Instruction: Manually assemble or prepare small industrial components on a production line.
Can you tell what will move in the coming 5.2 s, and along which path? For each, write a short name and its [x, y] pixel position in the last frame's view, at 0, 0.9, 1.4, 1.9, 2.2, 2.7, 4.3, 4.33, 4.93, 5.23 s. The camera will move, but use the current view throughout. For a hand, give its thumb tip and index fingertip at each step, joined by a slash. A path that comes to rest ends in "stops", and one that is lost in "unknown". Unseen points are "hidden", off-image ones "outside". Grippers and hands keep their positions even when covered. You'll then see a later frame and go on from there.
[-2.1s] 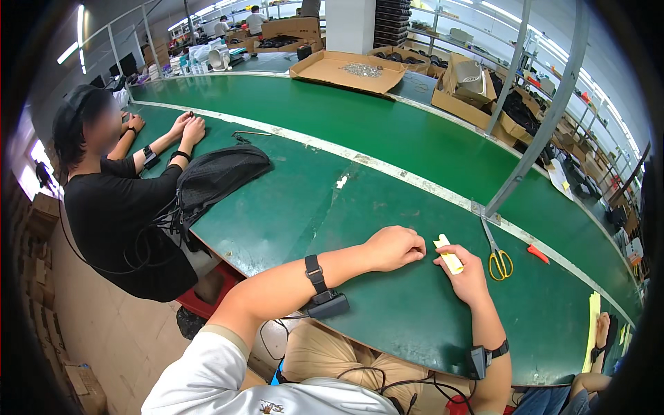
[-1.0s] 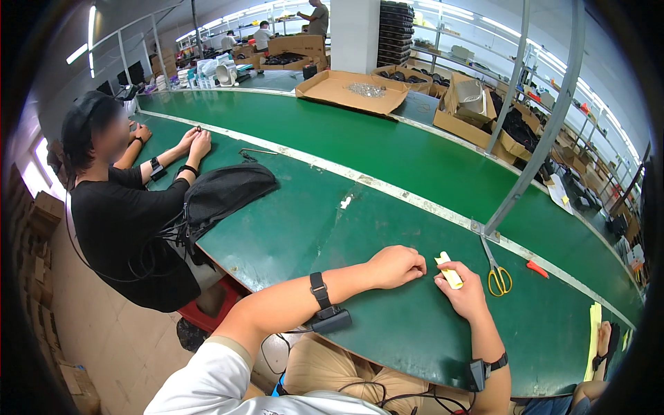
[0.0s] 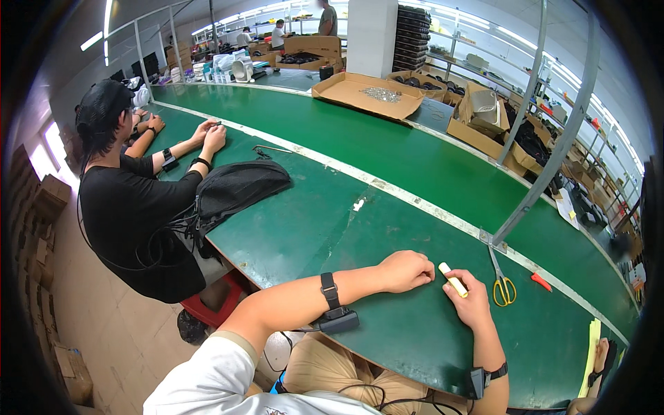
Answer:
right hand: [445, 288]/[450, 276] [453, 281]/[454, 269] [448, 286]/[450, 272] [451, 288]/[447, 275] [447, 290]/[448, 274] [449, 287]/[450, 273] [452, 283]/[452, 272] [452, 283]/[453, 272] [456, 281]/[455, 272] [457, 280]/[456, 273]

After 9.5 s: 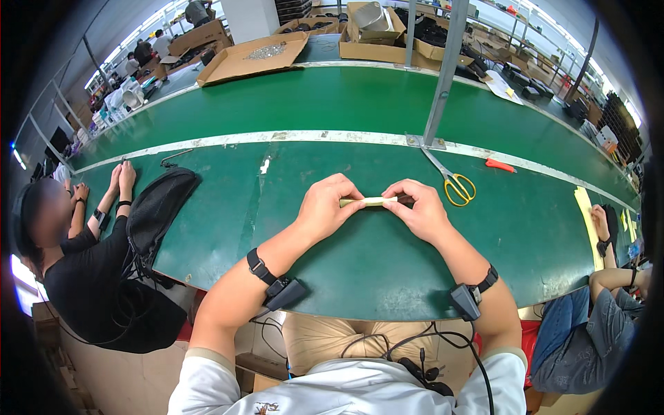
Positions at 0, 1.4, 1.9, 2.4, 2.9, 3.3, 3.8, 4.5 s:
pale yellow paper strip: [369, 201] [382, 204] [382, 208] [384, 207] [389, 210] [390, 213] [390, 223] [389, 217]
left hand: [360, 203]/[357, 199] [371, 209]/[367, 203] [374, 210]/[369, 204] [372, 210]/[368, 206] [376, 212]/[371, 209] [376, 216]/[371, 211] [374, 227]/[374, 221] [375, 218]/[371, 214]
right hand: [387, 203]/[387, 197] [388, 206]/[389, 199] [387, 209]/[389, 202] [390, 207]/[392, 201] [388, 210]/[392, 205] [393, 215]/[396, 209] [387, 226]/[390, 218] [387, 214]/[390, 210]

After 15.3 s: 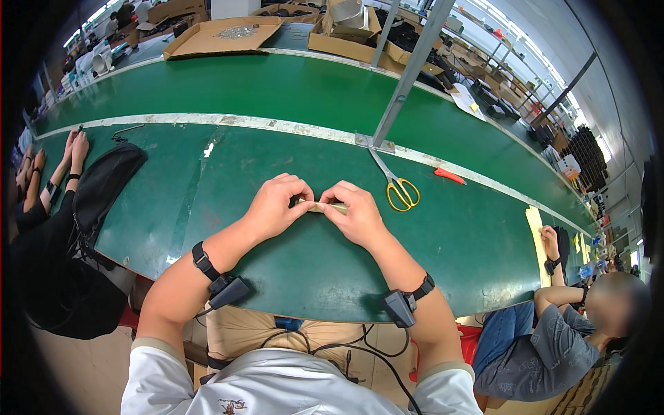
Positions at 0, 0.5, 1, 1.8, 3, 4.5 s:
pale yellow paper strip: [320, 207] [320, 203] [317, 203] [315, 197] [313, 191] [309, 201]
left hand: [312, 205]/[307, 200] [309, 202]/[305, 197] [308, 201]/[303, 197] [303, 198]/[298, 193] [301, 190]/[296, 185] [303, 189]/[298, 188]
right hand: [322, 206]/[324, 201] [324, 204]/[327, 198] [325, 202]/[327, 199] [325, 199]/[329, 195] [327, 190]/[332, 186] [323, 193]/[327, 187]

